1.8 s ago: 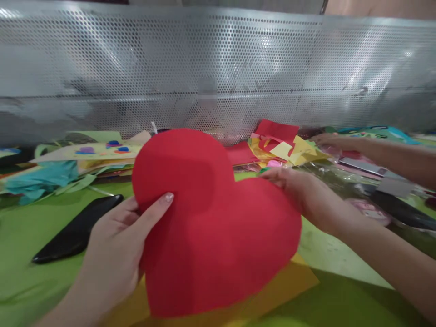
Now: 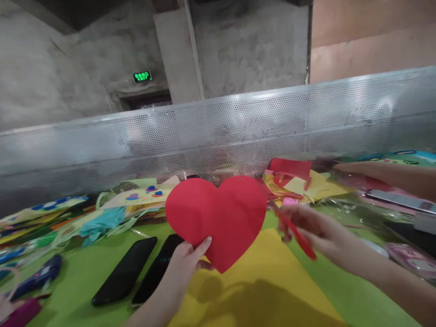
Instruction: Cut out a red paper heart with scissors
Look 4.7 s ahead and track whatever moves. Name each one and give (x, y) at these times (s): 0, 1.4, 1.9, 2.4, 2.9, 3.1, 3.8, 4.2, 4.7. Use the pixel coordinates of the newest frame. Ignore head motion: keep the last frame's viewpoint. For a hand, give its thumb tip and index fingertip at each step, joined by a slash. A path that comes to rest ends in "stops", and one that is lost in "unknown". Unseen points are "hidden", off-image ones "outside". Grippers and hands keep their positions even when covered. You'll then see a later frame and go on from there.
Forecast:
red paper heart: (218, 218) (222, 225) (222, 225) (222, 226) (221, 225) (220, 225) (219, 225) (219, 225) (222, 227)
red-handled scissors: (289, 224) (297, 217) (298, 217) (298, 216) (298, 216) (297, 216) (297, 219) (302, 213) (303, 219)
left hand: (215, 236)/(214, 234) (218, 243)/(204, 267) (219, 244)/(207, 264) (216, 241)/(201, 267) (216, 242)/(203, 265) (213, 240)/(210, 258) (212, 240)/(210, 251) (211, 241)/(212, 245) (213, 241)/(213, 251)
right hand: (288, 231)/(283, 225) (286, 219)/(290, 222) (286, 222)/(292, 222) (287, 224)/(290, 220) (286, 220)/(293, 223) (286, 221)/(294, 223) (285, 221)/(302, 227) (289, 215)/(301, 223) (290, 220)/(299, 225)

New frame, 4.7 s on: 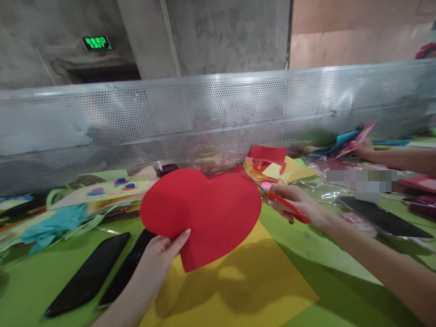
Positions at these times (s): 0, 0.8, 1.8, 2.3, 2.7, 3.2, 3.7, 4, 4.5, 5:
red paper heart: (200, 213) (200, 213) (200, 213) (200, 214) (201, 213) (202, 211) (195, 206) (198, 212) (202, 216) (203, 215)
red-handled scissors: (276, 198) (275, 197) (277, 196) (276, 196) (276, 199) (275, 197) (268, 195) (261, 206) (274, 200) (274, 202)
left hand: (191, 228)/(192, 237) (192, 229)/(190, 242) (191, 230)/(183, 250) (191, 227)/(184, 249) unknown
right hand: (265, 200)/(273, 204) (266, 202)/(276, 204) (267, 200)/(274, 204) (268, 201)/(276, 206) (267, 203)/(279, 207) (267, 205)/(278, 210) (257, 198)/(264, 199) (249, 208)/(258, 212) (261, 202)/(268, 204) (262, 205)/(267, 206)

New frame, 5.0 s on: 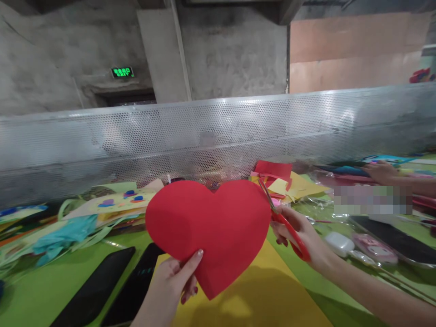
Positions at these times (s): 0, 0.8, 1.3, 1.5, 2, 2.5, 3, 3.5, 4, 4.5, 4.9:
red paper heart: (211, 232) (210, 232) (210, 232) (211, 232) (206, 229) (205, 227) (204, 225) (204, 223) (202, 222) stops
left hand: (205, 247)/(193, 284) (203, 247)/(191, 287) (204, 246)/(190, 288) (204, 247)/(190, 287) (200, 243)/(184, 275) (200, 240)/(182, 272) (198, 238)/(181, 267) (196, 238)/(180, 266) (195, 237)/(178, 260) (193, 235)/(178, 258) (192, 235)/(178, 257)

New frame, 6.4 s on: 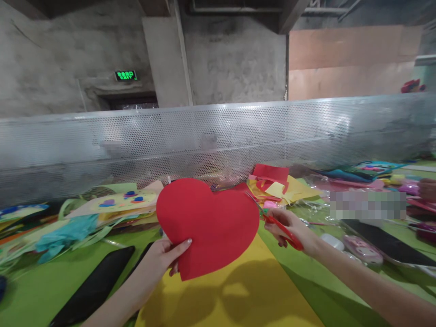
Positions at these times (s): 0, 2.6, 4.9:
red-handled scissors: (272, 218) (266, 218) (262, 233)
left hand: (195, 240)/(183, 259) (195, 239)/(196, 236) (202, 249)/(199, 250)
right hand: (261, 222)/(274, 225) (255, 221)/(264, 226) (249, 232)/(255, 240)

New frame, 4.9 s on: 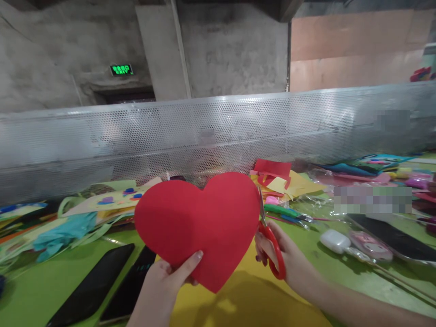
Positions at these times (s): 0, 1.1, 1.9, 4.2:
left hand: (203, 248)/(199, 248) (202, 247)/(198, 252) (196, 247)/(191, 241) (205, 248)/(199, 250)

